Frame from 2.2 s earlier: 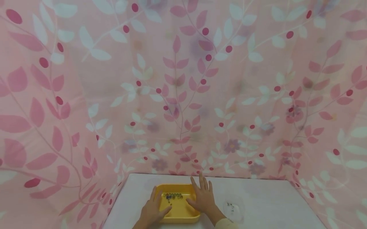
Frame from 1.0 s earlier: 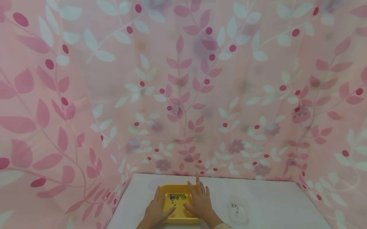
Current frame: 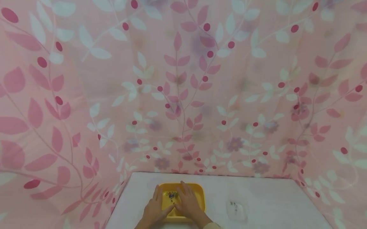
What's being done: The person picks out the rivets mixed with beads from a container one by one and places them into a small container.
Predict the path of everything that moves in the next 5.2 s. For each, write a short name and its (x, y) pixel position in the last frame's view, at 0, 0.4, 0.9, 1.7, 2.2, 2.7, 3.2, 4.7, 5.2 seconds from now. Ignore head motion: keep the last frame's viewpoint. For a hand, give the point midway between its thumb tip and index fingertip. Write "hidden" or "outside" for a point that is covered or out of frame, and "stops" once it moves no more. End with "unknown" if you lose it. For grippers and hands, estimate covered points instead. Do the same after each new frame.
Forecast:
small metal rivet: (174, 204) hidden hidden hidden (174, 203) (172, 201) (173, 197) (186, 192) (189, 191)
right hand: (174, 198) (171, 201) (170, 205) (171, 209) (173, 208) (172, 204) (173, 198) (184, 192) (189, 191)

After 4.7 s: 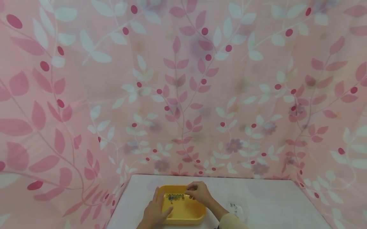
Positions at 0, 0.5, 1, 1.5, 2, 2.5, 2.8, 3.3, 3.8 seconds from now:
small metal rivet: (185, 193) (189, 192) (199, 192) (209, 193) (222, 194) (231, 195) (234, 197) (234, 201) (234, 203)
right hand: (183, 193) (189, 192) (197, 192) (209, 194) (221, 195) (231, 197) (233, 198) (234, 203) (234, 203)

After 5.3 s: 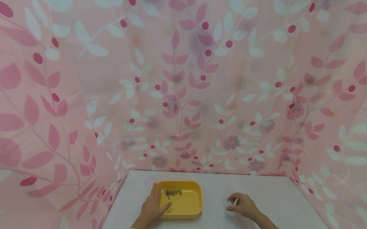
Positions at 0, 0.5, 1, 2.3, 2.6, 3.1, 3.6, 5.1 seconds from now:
right hand: (227, 206) (229, 211) (228, 209) (218, 187) (211, 187) (207, 184) (202, 183) (180, 190)

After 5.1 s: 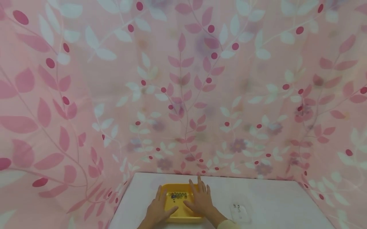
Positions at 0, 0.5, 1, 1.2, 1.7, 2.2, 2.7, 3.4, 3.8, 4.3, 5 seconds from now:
right hand: (186, 192) (178, 197) (178, 195) (177, 196) (172, 200) (174, 203) (175, 205) (173, 205) (172, 206) (175, 208) (175, 208)

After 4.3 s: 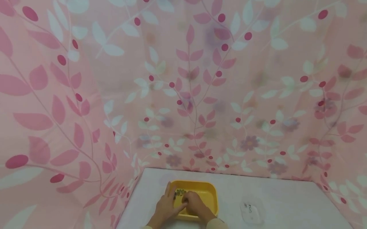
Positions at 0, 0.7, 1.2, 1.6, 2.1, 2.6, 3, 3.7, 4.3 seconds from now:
small metal rivet: hidden hidden (187, 192) (188, 186) (195, 184) (202, 183) (210, 184) (227, 189) (241, 192)
right hand: (183, 205) (184, 205) (185, 195) (187, 188) (193, 185) (200, 185) (208, 186) (225, 188) (240, 192)

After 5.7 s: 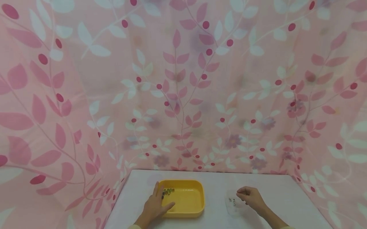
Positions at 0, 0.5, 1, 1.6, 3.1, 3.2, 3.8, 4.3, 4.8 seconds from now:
right hand: (237, 195) (236, 196) (235, 187) (226, 180) (211, 182) (211, 182) (207, 182) (196, 182) (185, 182)

